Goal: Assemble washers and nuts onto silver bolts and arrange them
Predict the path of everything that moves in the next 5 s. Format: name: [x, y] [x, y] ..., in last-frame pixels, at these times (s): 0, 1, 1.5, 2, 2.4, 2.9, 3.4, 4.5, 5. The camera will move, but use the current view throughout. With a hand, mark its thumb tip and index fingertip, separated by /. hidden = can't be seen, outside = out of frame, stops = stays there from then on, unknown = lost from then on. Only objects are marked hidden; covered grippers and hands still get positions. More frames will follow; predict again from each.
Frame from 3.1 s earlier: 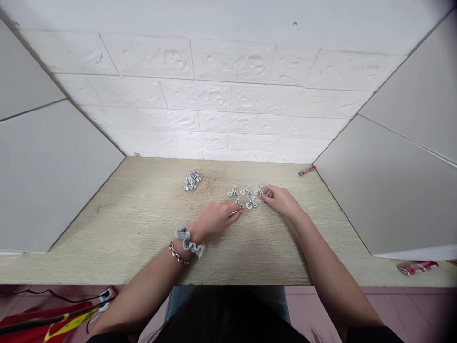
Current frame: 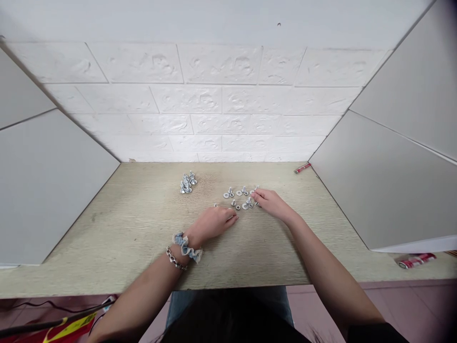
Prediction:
right hand: [252, 194]/[259, 202] [252, 197]/[249, 197] [252, 197]/[248, 196] [252, 198]/[251, 199] [253, 197]/[253, 200] [252, 199]/[254, 203] [257, 211]/[261, 213] [263, 198]/[260, 200] [265, 199]/[262, 202]

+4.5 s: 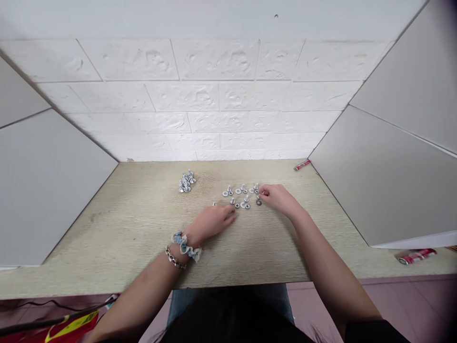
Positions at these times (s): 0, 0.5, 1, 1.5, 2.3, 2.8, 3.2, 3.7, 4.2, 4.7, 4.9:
left hand: [235, 217]/[234, 214] [236, 217]/[234, 213] [235, 217]/[234, 213] [232, 213]/[235, 212] [206, 199]/[219, 185] [202, 201]/[211, 189] [194, 187]/[199, 179] [191, 185]/[188, 177] [192, 181]/[193, 177] [192, 179]/[192, 175] [200, 184]/[202, 183]

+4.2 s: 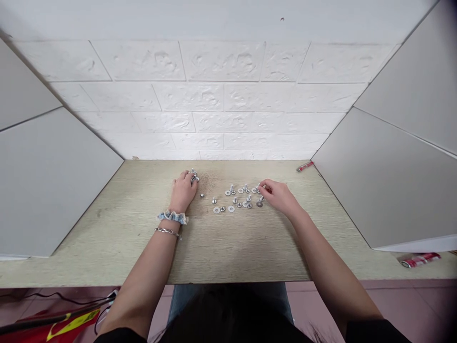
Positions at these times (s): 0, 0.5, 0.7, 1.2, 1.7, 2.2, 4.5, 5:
small silver nut: [202, 195] [202, 195] [202, 195] [202, 196] [214, 185] [234, 202] [264, 203] [264, 203]
left hand: [196, 180]/[196, 176] [196, 178]/[196, 174] [204, 183]/[205, 182] [202, 196]/[201, 201] [217, 187]/[214, 191] [234, 204]/[228, 210] unknown
right hand: [260, 189]/[259, 191] [260, 193]/[260, 195] [260, 195]/[261, 199] [259, 196]/[260, 200] [259, 188]/[256, 183] [238, 208]/[235, 204] [272, 208]/[276, 210] [271, 207]/[274, 212]

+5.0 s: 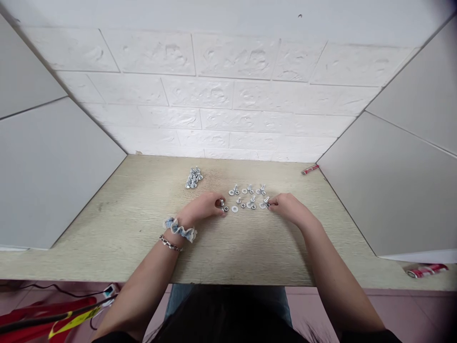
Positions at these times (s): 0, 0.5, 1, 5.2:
left hand: [225, 214]/[226, 206] [226, 211]/[225, 201] [222, 212]/[224, 199] [215, 156]/[216, 156]
right hand: [276, 209]/[278, 215] [270, 201]/[274, 210] [238, 227]/[234, 210] unknown

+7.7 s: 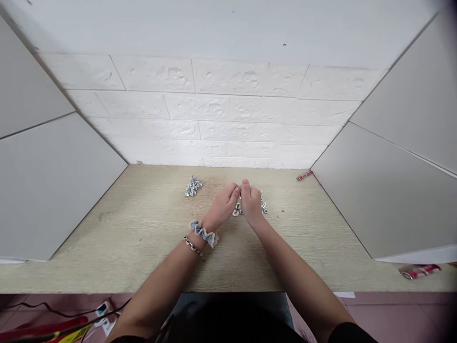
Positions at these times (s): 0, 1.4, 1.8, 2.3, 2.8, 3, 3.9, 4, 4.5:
silver bolt with washer and nut: [241, 188] [232, 188] [229, 186] [234, 190] [236, 188] [234, 194] [229, 215] stops
left hand: [240, 188]/[238, 199] [232, 186]/[232, 196] [228, 181]/[225, 195] [233, 187]/[231, 197] [234, 186]/[234, 197] [233, 195]/[231, 207] [227, 215]/[226, 227] stops
right hand: [244, 180]/[242, 200] [234, 184]/[231, 197] [230, 186]/[229, 192] [237, 186]/[237, 199] [238, 187]/[237, 197] [236, 199]/[232, 203] [230, 219]/[227, 221] [230, 218]/[227, 221] [231, 216]/[228, 217]

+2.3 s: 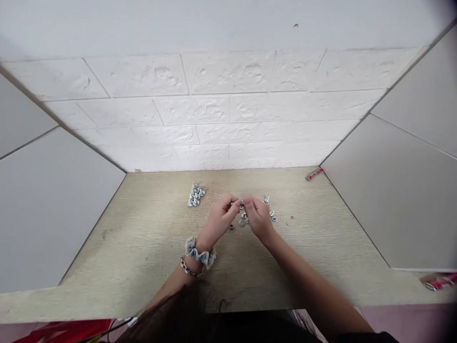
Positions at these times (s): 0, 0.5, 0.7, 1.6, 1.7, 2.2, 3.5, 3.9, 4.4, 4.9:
silver bolt with washer and nut: [241, 204] [243, 203] [241, 210] [237, 229] [237, 228] [237, 227] [243, 227] [250, 191] [245, 200] [244, 198]
left hand: [240, 202]/[238, 211] [241, 201]/[241, 211] [241, 211]/[239, 223] [234, 230]/[235, 241] [234, 229]/[235, 241] [235, 228]/[236, 240] [243, 229]/[246, 234] [250, 192]/[248, 198] [244, 200]/[245, 204] [241, 195]/[240, 210]
right hand: [244, 200]/[245, 212] [246, 202]/[244, 211] [244, 216]/[240, 218] [238, 235]/[236, 236] [238, 234]/[235, 235] [239, 230]/[235, 229] [246, 227]/[241, 230] [254, 185]/[252, 199] [247, 194]/[247, 208] [245, 201]/[241, 201]

